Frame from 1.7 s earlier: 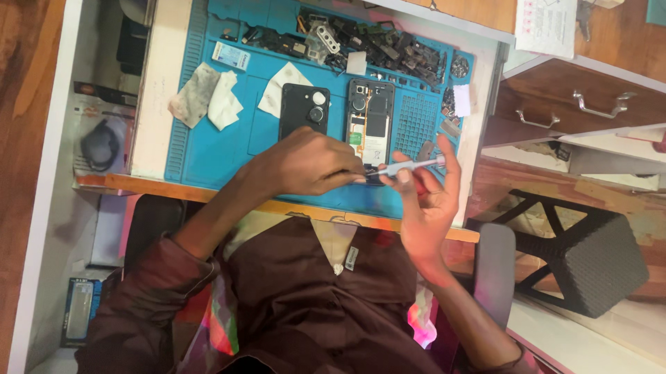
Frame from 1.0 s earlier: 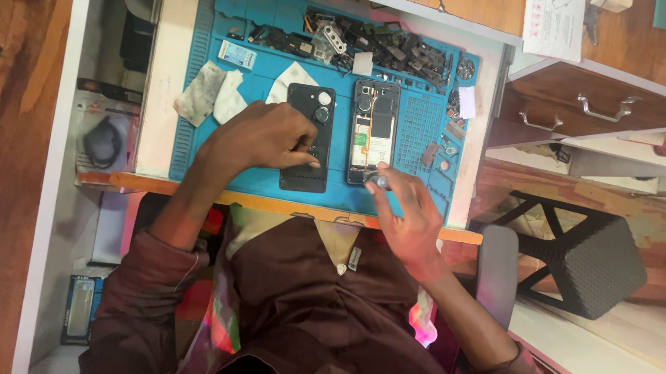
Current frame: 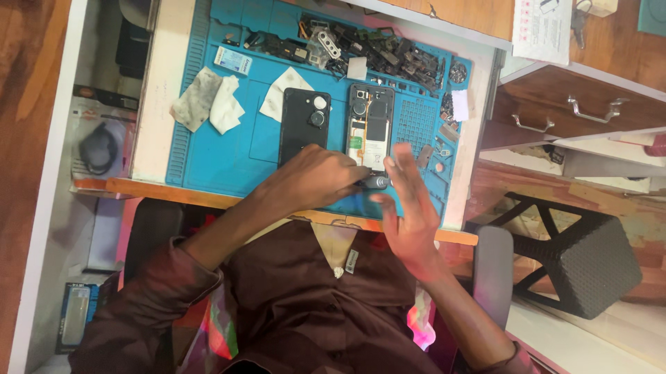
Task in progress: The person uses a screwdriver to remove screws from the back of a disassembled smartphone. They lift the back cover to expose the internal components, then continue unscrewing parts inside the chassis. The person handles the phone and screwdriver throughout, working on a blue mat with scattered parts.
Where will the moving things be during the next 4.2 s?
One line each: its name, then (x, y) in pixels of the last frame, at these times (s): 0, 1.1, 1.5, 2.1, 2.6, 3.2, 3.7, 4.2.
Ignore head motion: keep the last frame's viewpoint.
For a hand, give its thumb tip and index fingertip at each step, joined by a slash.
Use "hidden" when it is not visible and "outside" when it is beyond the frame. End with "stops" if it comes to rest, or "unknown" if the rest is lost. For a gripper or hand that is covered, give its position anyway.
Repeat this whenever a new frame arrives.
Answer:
small silver-blue screwdriver: (377, 182) (392, 172) (391, 172) (375, 183) (392, 176) (391, 172) (389, 173) (376, 174)
left hand: (356, 190)/(355, 176) (354, 193)/(351, 175) (354, 193)/(350, 176) (353, 193)/(351, 174) (355, 191)/(355, 172) (349, 195)/(353, 172) (351, 194)/(355, 172) (342, 192)/(352, 158)
right hand: (386, 194)/(393, 166) (388, 177)/(409, 143) (388, 178)/(406, 143) (404, 188)/(390, 156) (392, 182)/(415, 148) (392, 178)/(410, 142) (392, 180)/(407, 145) (375, 181)/(391, 146)

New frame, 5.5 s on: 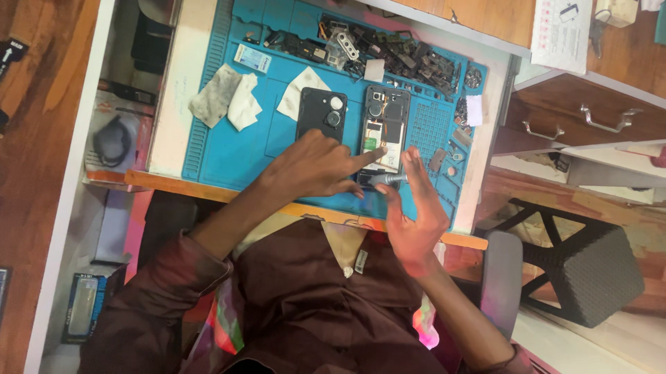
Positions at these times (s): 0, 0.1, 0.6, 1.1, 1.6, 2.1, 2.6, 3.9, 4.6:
small silver-blue screwdriver: (386, 179) (384, 179) (382, 182) (403, 170) (419, 165) (408, 170) (407, 174) (401, 166) (378, 172)
left hand: (361, 200)/(385, 146) (360, 199)/(382, 142) (359, 197)/(380, 142) (356, 199)/(381, 148) (358, 199)/(382, 148) (356, 199)/(379, 147) (357, 198)/(379, 146) (356, 173)/(344, 160) (334, 167)/(312, 157)
right hand: (387, 181)/(409, 153) (411, 194)/(408, 155) (407, 196)/(397, 159) (398, 178)/(428, 141) (419, 170)/(446, 136) (404, 173)/(415, 156) (419, 182)/(417, 154) (399, 171)/(432, 136) (390, 179)/(385, 155)

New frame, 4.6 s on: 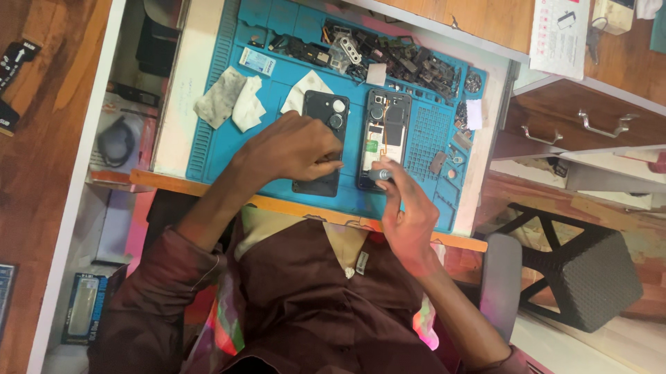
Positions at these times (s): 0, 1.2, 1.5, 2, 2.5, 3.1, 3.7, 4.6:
small silver-blue screwdriver: (381, 175) (374, 180) (368, 176) (380, 169) (380, 173) (381, 173) (393, 164) (403, 164)
left hand: (337, 169)/(316, 160) (355, 186)/(354, 168) (355, 184)/(349, 166) (358, 191)/(352, 171) (357, 192)/(350, 171) (360, 187)/(349, 170) (354, 176)/(347, 172) (362, 177)/(356, 166)
right hand: (393, 181)/(388, 158) (404, 190)/(381, 164) (381, 180)/(371, 157) (408, 175)/(395, 140) (408, 185)/(391, 149) (402, 177)/(394, 149) (394, 172)/(407, 138) (401, 168)/(426, 135)

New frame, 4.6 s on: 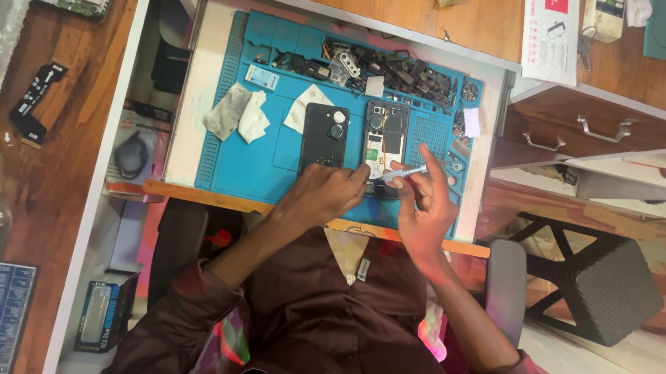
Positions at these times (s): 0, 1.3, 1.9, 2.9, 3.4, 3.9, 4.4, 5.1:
small silver-blue screwdriver: (403, 173) (392, 178) (392, 177) (406, 174) (408, 174) (431, 167) (435, 168) (428, 170)
left hand: (364, 187)/(358, 176) (336, 171)/(335, 161) (357, 202)/(361, 184) (330, 168)/(315, 162) (363, 192)/(355, 183) (372, 193)/(368, 188) (374, 194)/(371, 188) (375, 189)/(367, 184)
right hand: (401, 178)/(424, 146) (390, 184)/(409, 150) (392, 184)/(409, 150) (404, 179)/(424, 145) (407, 177)/(429, 145) (431, 168)/(456, 137) (432, 169)/(454, 138) (433, 175)/(443, 140)

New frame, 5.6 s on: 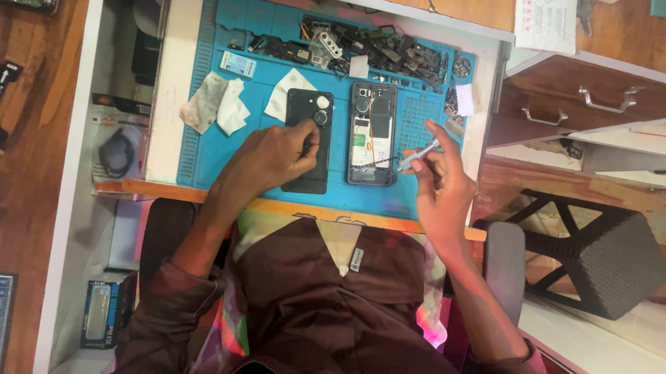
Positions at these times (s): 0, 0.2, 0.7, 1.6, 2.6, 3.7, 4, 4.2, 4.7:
small silver-blue screwdriver: (417, 156) (415, 156) (415, 155) (415, 155) (412, 167) (429, 153) stops
left hand: (312, 154)/(309, 144) (311, 148)/(312, 140) (309, 146)/(304, 138) (310, 138)/(303, 133) (355, 183)/(353, 179) (387, 174)/(380, 170) (369, 183)/(378, 175) stops
right hand: (417, 157)/(432, 122) (416, 160)/(429, 123) (415, 156)/(428, 122) (414, 158)/(429, 123) (418, 173)/(421, 144) (427, 159)/(447, 123) (433, 157)/(453, 121) stops

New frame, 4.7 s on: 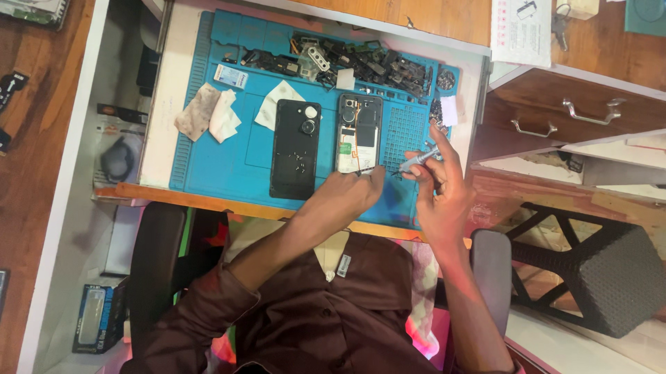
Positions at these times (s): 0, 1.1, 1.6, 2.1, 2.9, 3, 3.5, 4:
small silver-blue screwdriver: (417, 160) (416, 159) (415, 157) (405, 153) (402, 183) (402, 183) (402, 183) hidden
opened smartphone chassis: (359, 143) (359, 143) (359, 143) (359, 143) (359, 143) (359, 143) (359, 144) (370, 151)
left hand: (359, 190)/(367, 184) (362, 189)/(370, 183) (354, 189)/(351, 177) (284, 161)/(281, 150) (345, 194)/(350, 173) (342, 196)/(350, 176) (344, 192)/(347, 160) (346, 200)/(341, 148)
right hand: (418, 162)/(436, 127) (416, 163)/(433, 128) (414, 159)/(433, 126) (397, 162)/(411, 138) (378, 118)/(375, 89) (378, 122)/(377, 93) (376, 123)/(383, 96) (383, 146)/(401, 105)

